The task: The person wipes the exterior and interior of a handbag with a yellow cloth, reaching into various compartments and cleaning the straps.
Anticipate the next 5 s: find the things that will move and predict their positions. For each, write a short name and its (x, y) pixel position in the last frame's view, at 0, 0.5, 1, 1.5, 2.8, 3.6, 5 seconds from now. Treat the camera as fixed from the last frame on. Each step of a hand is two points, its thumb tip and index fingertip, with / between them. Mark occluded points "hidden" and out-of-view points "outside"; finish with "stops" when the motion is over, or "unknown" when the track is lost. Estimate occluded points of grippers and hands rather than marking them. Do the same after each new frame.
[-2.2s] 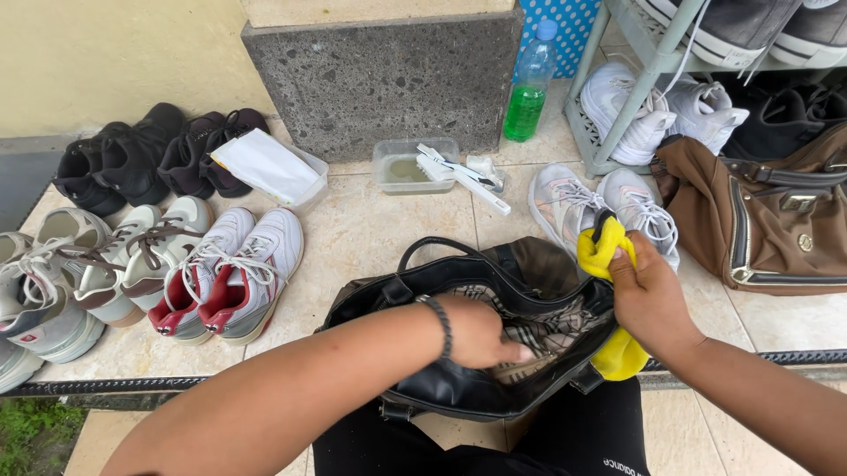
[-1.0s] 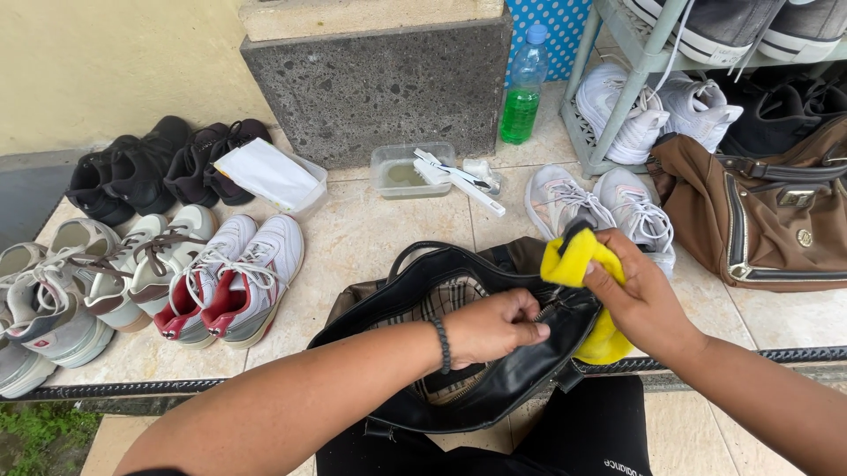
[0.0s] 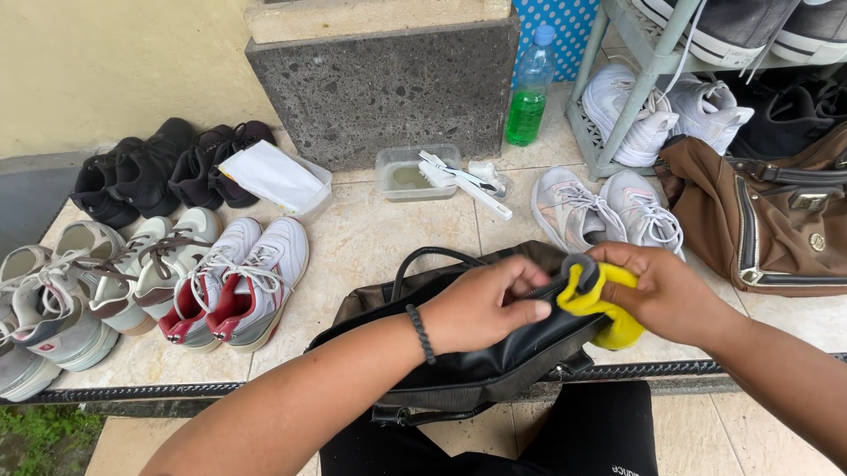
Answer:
brown plaid handbag with black trim: (457, 344) (454, 342) (471, 333) (481, 345) (475, 346) (480, 336) (474, 340)
yellow and gray cloth: (596, 295) (572, 268) (629, 260) (602, 284) (609, 258) (588, 273) (571, 289)
left hand: (542, 304)/(543, 292) (525, 278)/(531, 287) (524, 304)/(540, 299) (499, 291)/(530, 284) (515, 268)/(506, 257) (395, 342)/(417, 300) (355, 286)/(360, 290)
right hand: (587, 286)/(575, 277) (567, 291)/(562, 267) (630, 256)/(619, 231) (593, 303)/(590, 268) (602, 279)/(599, 237) (575, 258)/(566, 244) (610, 316)/(566, 279)

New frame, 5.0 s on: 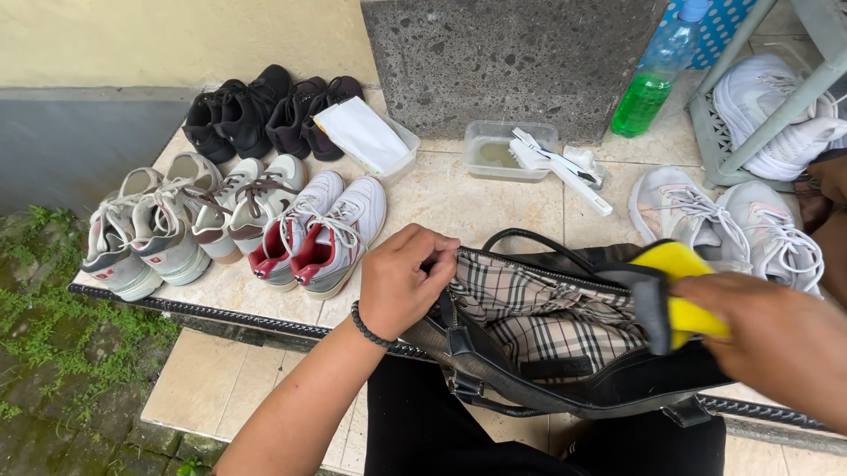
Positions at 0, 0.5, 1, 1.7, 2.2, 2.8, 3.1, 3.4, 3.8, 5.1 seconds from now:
brown plaid handbag with black trim: (556, 331) (537, 347) (551, 349) (549, 354) (558, 331) (571, 351) (589, 366) (605, 349) (591, 354) (569, 320)
yellow and gray cloth: (672, 297) (632, 318) (639, 345) (611, 334) (637, 299) (564, 302) (549, 297) (726, 178) (806, 410) (772, 290)
left hand: (445, 251)/(450, 256) (484, 250)/(480, 251) (477, 271)/(471, 245) (474, 328)/(474, 292) (451, 284)/(455, 276) (457, 285)/(460, 281) (473, 292)/(470, 293) (441, 293)/(449, 268) (498, 372)/(480, 326) (439, 322)/(420, 285)
right hand: (716, 336)/(669, 286) (632, 319)/(622, 280) (539, 299)/(528, 267) (538, 284)/(524, 266) (591, 239)/(584, 217) (492, 254)/(478, 218) (533, 296)/(482, 280) (764, 136)/(773, 95) (813, 431)/(754, 323) (786, 261)/(791, 238)

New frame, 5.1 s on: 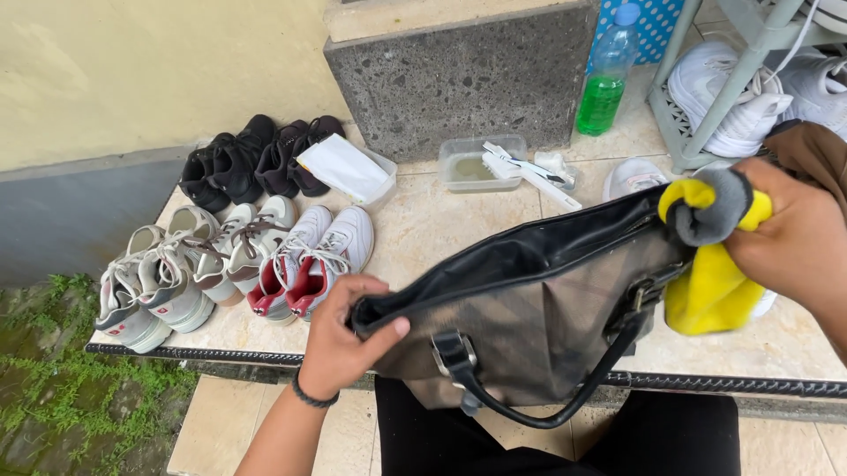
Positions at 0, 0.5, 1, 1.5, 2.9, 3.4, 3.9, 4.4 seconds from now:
brown plaid handbag with black trim: (523, 304) (501, 298) (479, 290) (435, 310) (543, 217) (517, 245) (516, 262) (518, 265)
yellow and gray cloth: (708, 251) (675, 206) (644, 341) (661, 336) (695, 213) (669, 235) (672, 264) (809, 279)
left hand: (402, 322)/(382, 290) (386, 316)/(385, 314) (367, 318)/(366, 308) (344, 324)/(342, 311) (483, 123)/(475, 139) (473, 216)/(464, 187) (502, 282)/(470, 216) (563, 302)/(538, 253)
right hand: (715, 223)/(714, 201) (652, 181)/(694, 144) (635, 355)/(616, 339) (647, 324)/(634, 313) (659, 210)/(645, 182) (640, 243)/(647, 216) (627, 281)/(657, 225) (838, 292)/outside

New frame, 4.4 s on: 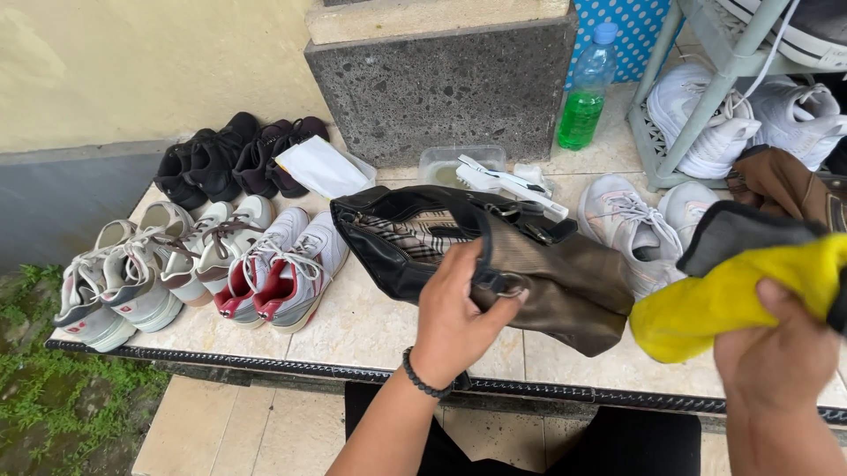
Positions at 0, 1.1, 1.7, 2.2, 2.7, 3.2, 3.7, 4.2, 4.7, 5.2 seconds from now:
brown plaid handbag with black trim: (483, 258) (464, 239) (474, 239) (461, 241) (457, 239) (460, 241) (473, 247) (478, 253) (483, 261) (493, 266)
yellow and gray cloth: (741, 278) (614, 326) (619, 311) (622, 322) (623, 318) (609, 344) (645, 352) (614, 360) (647, 369) (706, 373)
left hand: (522, 293)/(502, 248) (560, 296)/(561, 276) (552, 304)/(568, 280) (550, 300)/(563, 278) (548, 300)/(559, 275) (548, 294)/(557, 278) (551, 290)/(557, 270) (563, 301)/(553, 278) (591, 322)/(576, 337) (549, 308)/(552, 340)
right hand: (764, 289)/(793, 241) (578, 321)/(591, 280) (581, 304)/(598, 281) (588, 307)/(606, 271) (597, 303)/(603, 267) (589, 317)/(602, 289) (623, 326)/(634, 321) (583, 355)/(625, 321) (621, 344)/(632, 324) (707, 358)/(724, 341)

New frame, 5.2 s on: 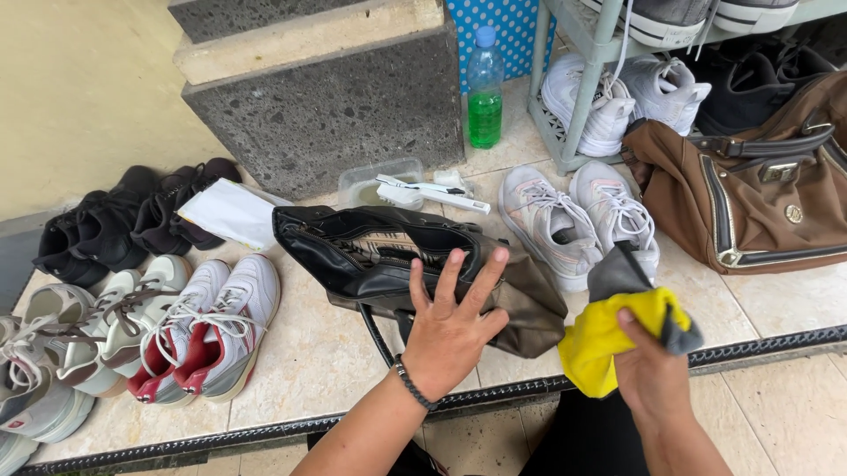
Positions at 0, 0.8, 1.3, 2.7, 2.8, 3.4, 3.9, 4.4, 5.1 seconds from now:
brown plaid handbag with black trim: (417, 271) (400, 269) (404, 266) (397, 269) (399, 268) (404, 267) (409, 266) (408, 267) (418, 272)
yellow and gray cloth: (622, 328) (525, 336) (503, 346) (487, 346) (490, 349) (501, 345) (494, 298) (496, 294) (505, 295)
left hand: (476, 300)/(484, 330) (449, 328)/(456, 331) (444, 338)/(455, 334) (422, 268)/(423, 262) (413, 265)/(414, 257) (421, 240)/(423, 236) (432, 233)/(430, 230) (452, 237)/(446, 235) (455, 231)/(461, 211)
right hand: (620, 314)/(631, 295) (513, 362)/(496, 303) (470, 368)/(509, 270) (457, 364)/(487, 266) (461, 381)/(470, 295) (473, 370)/(507, 276) (483, 299)/(521, 216) (466, 293)/(525, 215) (497, 288)/(536, 214)

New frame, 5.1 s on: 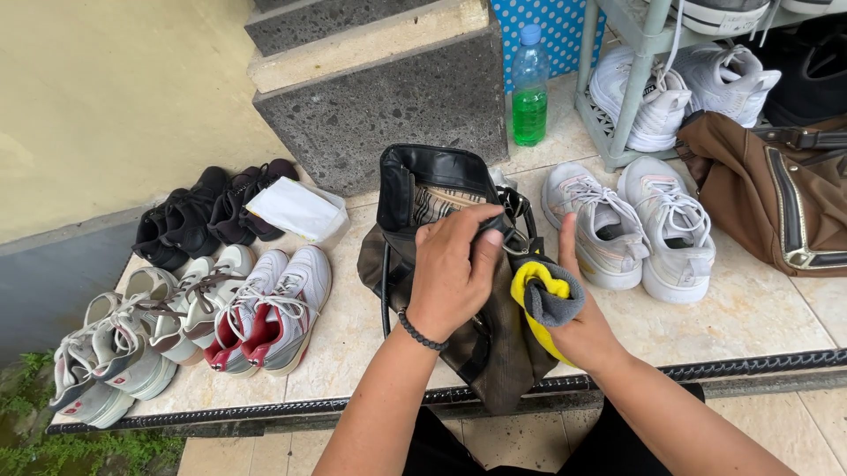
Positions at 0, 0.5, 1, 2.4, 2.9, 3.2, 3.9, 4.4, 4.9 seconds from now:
brown plaid handbag with black trim: (457, 271) (457, 272) (455, 272) (439, 268) (437, 268) (444, 269) (438, 272) (442, 275) (441, 267)
yellow and gray cloth: (545, 297) (568, 283) (517, 280) (533, 298) (531, 291) (549, 295) (546, 303) (619, 337) (539, 359)
left hand: (494, 231)/(501, 212) (494, 224)/(491, 216) (498, 222)/(495, 215) (480, 235)/(480, 234) (490, 240)/(490, 238) (482, 258)/(477, 241) (483, 255)/(475, 248) (458, 251)/(459, 235) (449, 251)/(455, 236)
right hand: (536, 291)/(579, 216) (552, 277)/(553, 259) (504, 303)/(506, 229) (508, 285)/(522, 214) (497, 282)/(500, 245) (500, 284)/(510, 239) (498, 288)/(516, 234) (591, 307)/(608, 310) (488, 382)/(501, 382)

